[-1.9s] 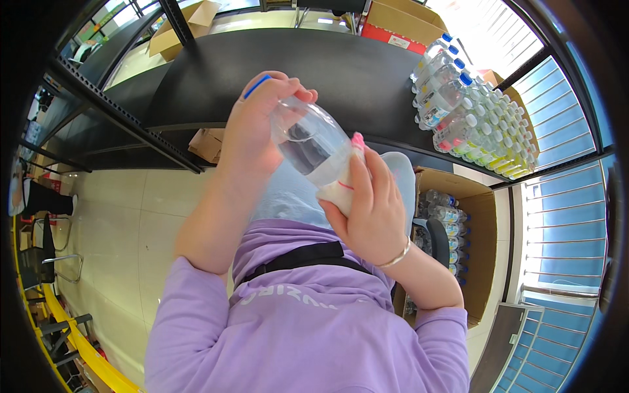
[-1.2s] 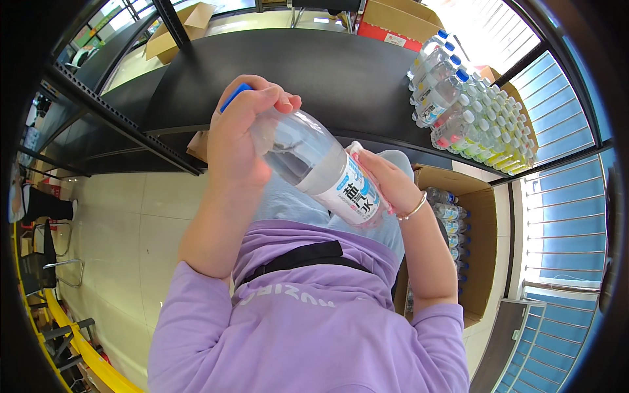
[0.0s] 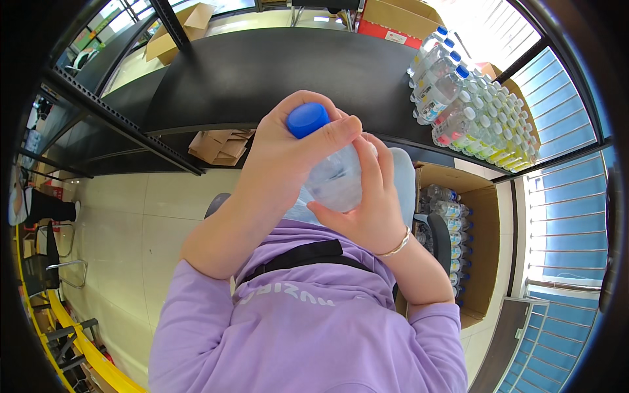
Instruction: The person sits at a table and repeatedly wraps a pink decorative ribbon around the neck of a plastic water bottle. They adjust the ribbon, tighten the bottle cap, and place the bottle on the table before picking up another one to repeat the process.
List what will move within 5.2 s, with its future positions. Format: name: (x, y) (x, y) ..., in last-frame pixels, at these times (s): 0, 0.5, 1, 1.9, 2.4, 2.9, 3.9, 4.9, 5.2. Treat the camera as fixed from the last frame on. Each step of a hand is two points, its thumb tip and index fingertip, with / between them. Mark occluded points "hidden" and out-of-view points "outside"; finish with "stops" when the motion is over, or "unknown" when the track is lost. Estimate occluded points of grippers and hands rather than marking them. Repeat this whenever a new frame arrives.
clear blue-capped bottle with lemon label: (331, 172) (369, 188) (376, 212) (366, 215) (365, 193) (354, 128) (429, 73) (460, 95) (467, 102)
white cloth with pink trim: (363, 157) (350, 175) (335, 197) (330, 207) (317, 236) (310, 192) hidden (416, 140) (424, 147)
left hand: (348, 122)/(340, 116) (339, 153)/(363, 86) (359, 205)/(381, 107) (355, 208)/(373, 116) (359, 167)/(370, 122) (347, 115)/(351, 136) (379, 123)/(371, 93) (423, 129)/(410, 108) (432, 136)/(420, 114)
right hand: (318, 205)/(356, 131) (370, 228)/(369, 138) (408, 238)/(358, 145) (402, 245)/(347, 160) (396, 226)/(344, 165) (351, 201)/(322, 180) (371, 126)/(388, 106) (407, 135)/(426, 131) (417, 140)/(434, 137)

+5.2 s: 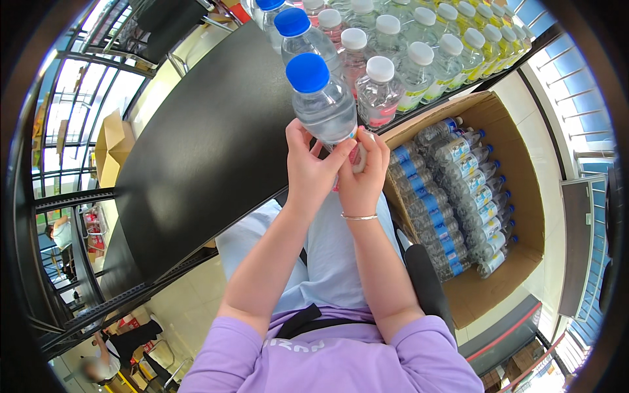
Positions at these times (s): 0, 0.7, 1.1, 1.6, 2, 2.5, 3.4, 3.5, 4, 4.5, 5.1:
clear blue-capped bottle with lemon label: (326, 108) (334, 97) (332, 95) (330, 94) (329, 93) (331, 94) (335, 97) stops
white cloth with pink trim: (356, 157) (361, 151) (367, 159) (346, 166) (346, 165) (351, 163) (286, 140) (309, 51) (321, 37) (313, 31) (397, 199)
clear blue-capped bottle with lemon label: (310, 49) (310, 49) (310, 49) (310, 49) (310, 49) (310, 49) (310, 49) (310, 49) (306, 62) (303, 65) (300, 53)
left hand: (352, 143)/(316, 119) (354, 137)/(323, 113) (352, 133)/(320, 109) (352, 134)/(318, 110) (351, 132)/(317, 108) (350, 131)/(314, 106) (266, 155)/(279, 148) (278, 136)/(287, 125) (282, 100)/(305, 86) (277, 103)/(301, 89) (383, 207)/(385, 198)
right hand: (341, 152)/(360, 131) (349, 147)/(367, 128) (362, 150)/(372, 137) (336, 159)/(362, 137) (336, 159)/(362, 136) (345, 155)/(364, 136) (297, 136)/(284, 107) (289, 29)/(295, 9) (291, 28)/(314, 14) (287, 11)/(308, 5) (403, 192)/(402, 175)

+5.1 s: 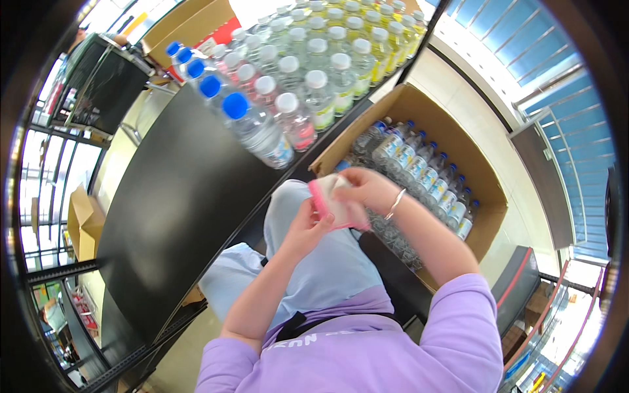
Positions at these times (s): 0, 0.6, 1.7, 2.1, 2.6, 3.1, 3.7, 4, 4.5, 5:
white cloth with pink trim: (336, 201) (379, 178) (385, 157) (385, 167) (365, 166) (364, 168) (375, 155) (386, 140) (251, 290) (267, 320)
clear blue-capped bottle with lemon label: (387, 149) (387, 149) (387, 149) (382, 156) (378, 165) (382, 172) (395, 158) (351, 181) (267, 293) (293, 324)
left hand: (326, 212)/(327, 205) (349, 184)/(346, 182) (359, 162)/(354, 162) (372, 170)/(355, 168) (376, 176)/(361, 176) (376, 174)/(369, 167) (412, 172)/(390, 134) (371, 209)/(334, 152) (289, 318)/(240, 291) (314, 359)/(259, 330)
right hand: (337, 194)/(335, 181) (393, 173)/(389, 171) (365, 170)/(378, 156) (375, 178)/(382, 168) (390, 176)/(374, 172) (377, 187)/(378, 179) (390, 202)/(395, 162) (389, 174)/(393, 142) (271, 307)/(244, 268) (285, 336)/(269, 303)

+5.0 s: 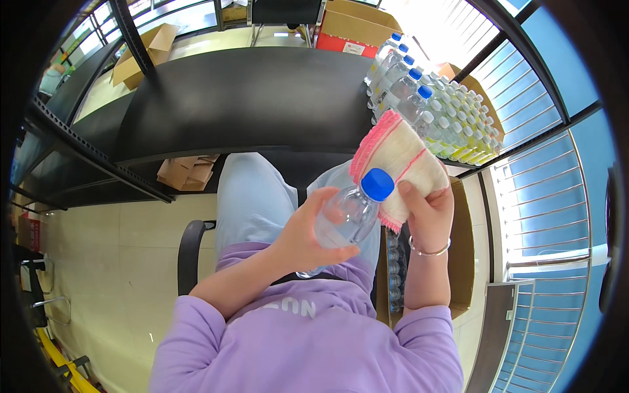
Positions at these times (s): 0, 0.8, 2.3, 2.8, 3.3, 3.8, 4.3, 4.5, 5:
white cloth with pink trim: (399, 165) (368, 199) (365, 190) (355, 191) (369, 198) (390, 192) (384, 197) (392, 191) (389, 192)
clear blue-capped bottle with lemon label: (342, 221) (345, 237) (322, 205) (333, 207) (347, 212) (365, 211) (365, 223) (368, 217) (363, 216)
left hand: (350, 254)/(337, 191) (358, 262)/(348, 206) (344, 223)/(319, 180) (350, 228)/(323, 182) (353, 243)/(336, 188) (353, 259)/(338, 217) (353, 268)/(364, 237) (354, 248)/(352, 217) (360, 263)/(347, 225)
right hand: (402, 183)/(415, 155) (378, 224)/(378, 192) (378, 186)/(360, 178) (347, 193)/(349, 164) (371, 177)/(367, 166) (401, 174)/(389, 158) (395, 178)/(377, 162) (398, 173)/(387, 160) (387, 188)/(382, 161)

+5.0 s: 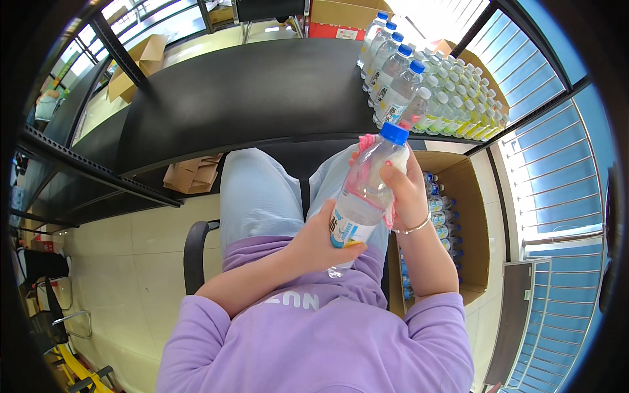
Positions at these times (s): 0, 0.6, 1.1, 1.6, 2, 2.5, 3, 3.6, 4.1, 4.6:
white cloth with pink trim: (383, 172) (386, 173) (383, 169) (384, 168) (388, 162) (383, 170) (376, 181) (375, 185) (315, 192) (364, 215)
clear blue-capped bottle with lemon label: (362, 199) (357, 207) (357, 194) (354, 204) (358, 198) (354, 199) (350, 211) (351, 207) (345, 224) (330, 221)
left hand: (362, 249)/(347, 211) (345, 244)/(364, 227) (359, 236)/(342, 195) (350, 234)/(358, 210) (351, 221)/(348, 201) (359, 238)/(352, 204) (313, 218)/(370, 245) (321, 200)/(364, 216) (311, 131)/(345, 144) (317, 117)/(325, 130)
right hand: (380, 167)/(374, 140) (383, 164)/(363, 141) (376, 167)/(384, 135) (378, 170)/(371, 139) (379, 167)/(383, 135) (377, 178)/(371, 138) (408, 173)/(333, 155) (401, 164)/(343, 150) (381, 166)/(318, 180) (370, 170)/(301, 192)

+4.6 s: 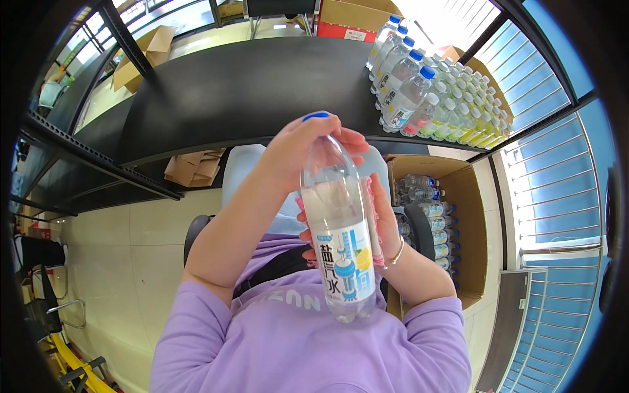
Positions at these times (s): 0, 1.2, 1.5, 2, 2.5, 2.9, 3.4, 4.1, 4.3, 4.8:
white cloth with pink trim: (371, 216) (361, 199) (358, 197) (355, 182) (374, 180) (376, 203) (373, 189) (356, 237) (359, 227) (348, 226)
clear blue-capped bottle with lemon label: (337, 221) (348, 184) (345, 182) (322, 156) (295, 151) (301, 164) (302, 181) (320, 228) (324, 214) (319, 197)
left hand: (331, 116)/(337, 130) (362, 149)/(344, 146) (358, 152)/(342, 149) (281, 94)/(275, 102) (210, 84)/(212, 97) (225, 98)/(226, 105) (251, 127)/(240, 120) (301, 175)/(311, 155) (302, 148)/(326, 119) (307, 186)/(304, 125)
right hand: (379, 172)/(309, 191) (334, 216)/(376, 167) (330, 214)/(374, 167) (341, 198)/(358, 172) (349, 204)/(370, 144) (390, 154)/(348, 156) (386, 153)/(351, 162) (358, 264)/(298, 237) (355, 256)/(303, 215) (319, 238)/(325, 188)

